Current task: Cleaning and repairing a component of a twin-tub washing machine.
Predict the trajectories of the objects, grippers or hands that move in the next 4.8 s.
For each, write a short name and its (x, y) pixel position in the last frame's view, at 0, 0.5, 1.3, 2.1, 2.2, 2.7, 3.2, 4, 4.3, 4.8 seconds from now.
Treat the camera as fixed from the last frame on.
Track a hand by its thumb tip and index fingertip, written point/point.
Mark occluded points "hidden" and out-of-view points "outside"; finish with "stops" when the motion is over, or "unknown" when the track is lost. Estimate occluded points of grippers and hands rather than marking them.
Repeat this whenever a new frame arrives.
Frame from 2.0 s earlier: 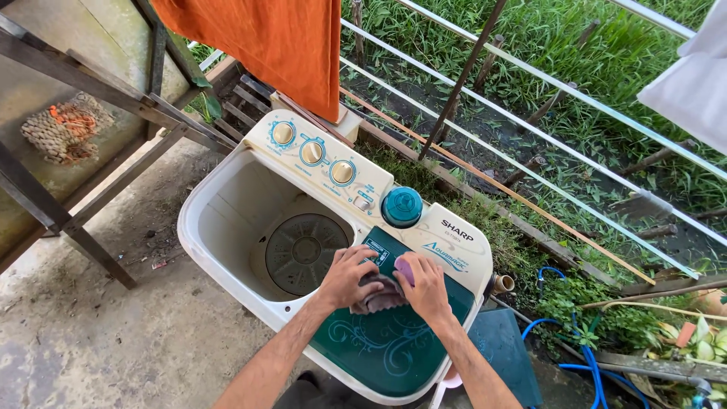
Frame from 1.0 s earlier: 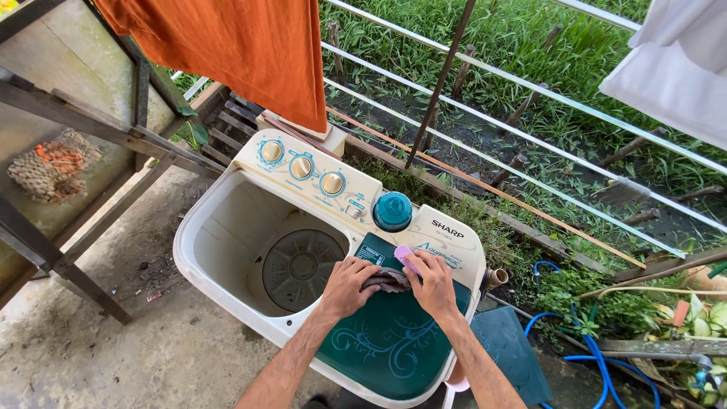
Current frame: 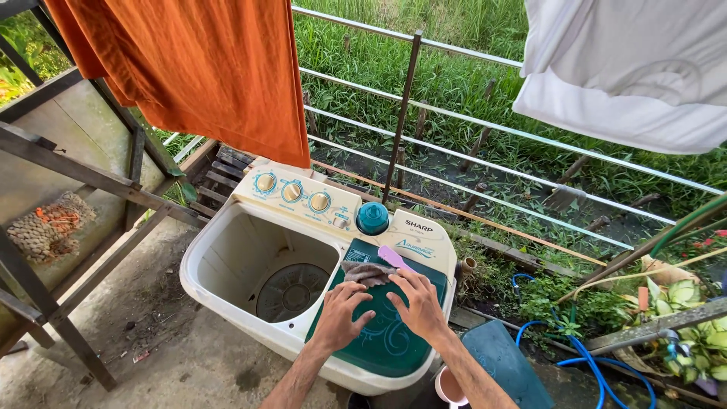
left hand: (372, 317)/(369, 299) (378, 354)/(375, 334) (411, 395)/(409, 371) (462, 407)/(455, 384) (473, 408)/(465, 385) outside/(500, 398) outside/(506, 390) (531, 396)/(522, 372) (544, 398)/(533, 377) (583, 401)/(570, 383)
right hand: (390, 296)/(391, 277) (403, 336)/(406, 312) (443, 385)/(450, 355) (488, 398)/(489, 363) (497, 400)/(496, 365) (542, 408)/(535, 368) (547, 403)/(540, 362) outside/(561, 372) (581, 406)/(575, 369) (613, 402)/(601, 369)

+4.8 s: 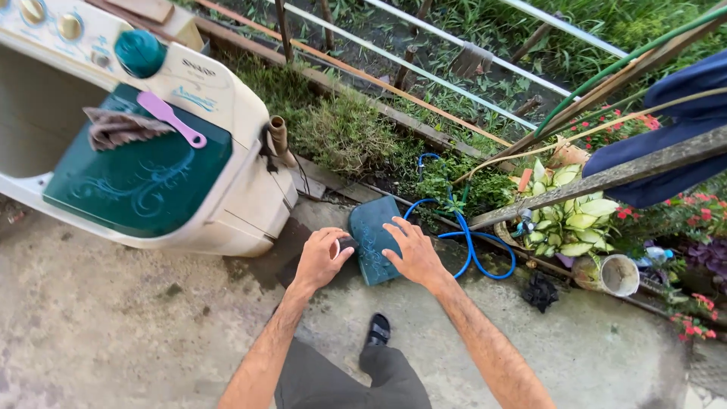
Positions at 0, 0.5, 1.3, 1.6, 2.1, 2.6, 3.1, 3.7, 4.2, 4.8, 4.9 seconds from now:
detached teal wash-tub lid: (377, 240) (377, 240) (377, 240) (377, 240) (377, 240) (382, 255) (384, 257) (389, 254) (388, 246) (380, 241) (379, 239)
left hand: (350, 252)/(346, 237) (397, 279)/(390, 268) (382, 277)/(376, 266) (374, 277)/(367, 263) (375, 273)/(364, 260) (375, 272)/(364, 260) (374, 270)/(363, 259) (378, 264)/(367, 256) (373, 251)/(363, 243) (360, 242)/(350, 234) (358, 241)/(348, 233)
right hand: (385, 255)/(385, 226) (424, 263)/(423, 240) (398, 266)/(401, 249) (392, 259)/(396, 243) (393, 252)/(399, 236) (393, 250)/(405, 232) (394, 250)/(403, 241) (399, 239)/(410, 230) (403, 232)/(413, 223) (399, 229)/(404, 219) (398, 228)/(403, 218)

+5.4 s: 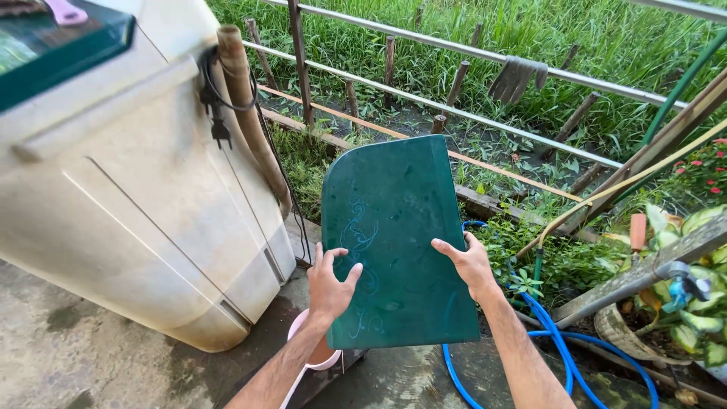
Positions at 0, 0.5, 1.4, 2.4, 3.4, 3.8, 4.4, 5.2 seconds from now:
grey-brown cleaning cloth: (18, 7) (18, 7) (18, 7) (18, 7) (18, 7) (2, 27) (19, 48) outside
detached teal wash-tub lid: (396, 243) (393, 181) outside hidden hidden outside outside outside
left hand: (359, 268)/(344, 253) (340, 220)/(318, 201) unknown
right hand: (435, 242)/(446, 236) (453, 181)/(465, 185) outside unknown

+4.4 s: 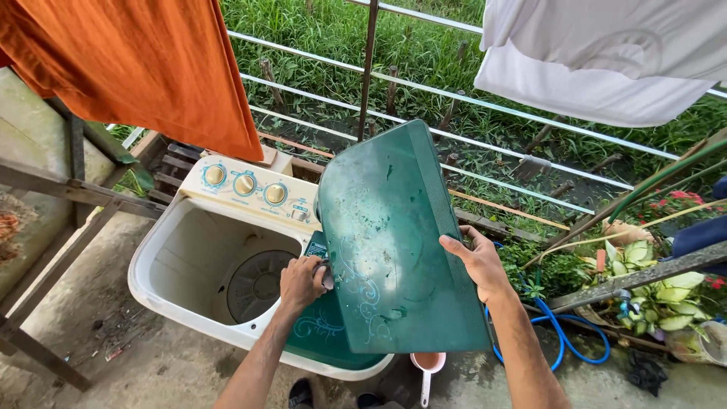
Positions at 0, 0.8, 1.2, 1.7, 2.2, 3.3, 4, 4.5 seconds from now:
grey-brown cleaning cloth: (325, 276) (322, 228) (283, 175) (199, 137) (191, 195) (95, 168) (163, 248) (137, 202)
detached teal wash-tub lid: (398, 243) (298, 239) (268, 238) (235, 250) (200, 250) (165, 256) (159, 236) (162, 242)
left hand: (324, 270)/(320, 264) (325, 263)/(319, 232) (282, 211)/(276, 176) (203, 160)/(192, 135) (193, 223)/(181, 192) (99, 181)/(86, 159) (173, 272)/(152, 246) (146, 228)/(122, 200)
right hand: (443, 239)/(446, 235) (359, 236)/(347, 237) (324, 236)/(316, 244) (287, 238)/(280, 249) (256, 234)/(246, 243) (210, 242)/(209, 256) (213, 232)/(209, 243) (228, 237)/(216, 238)

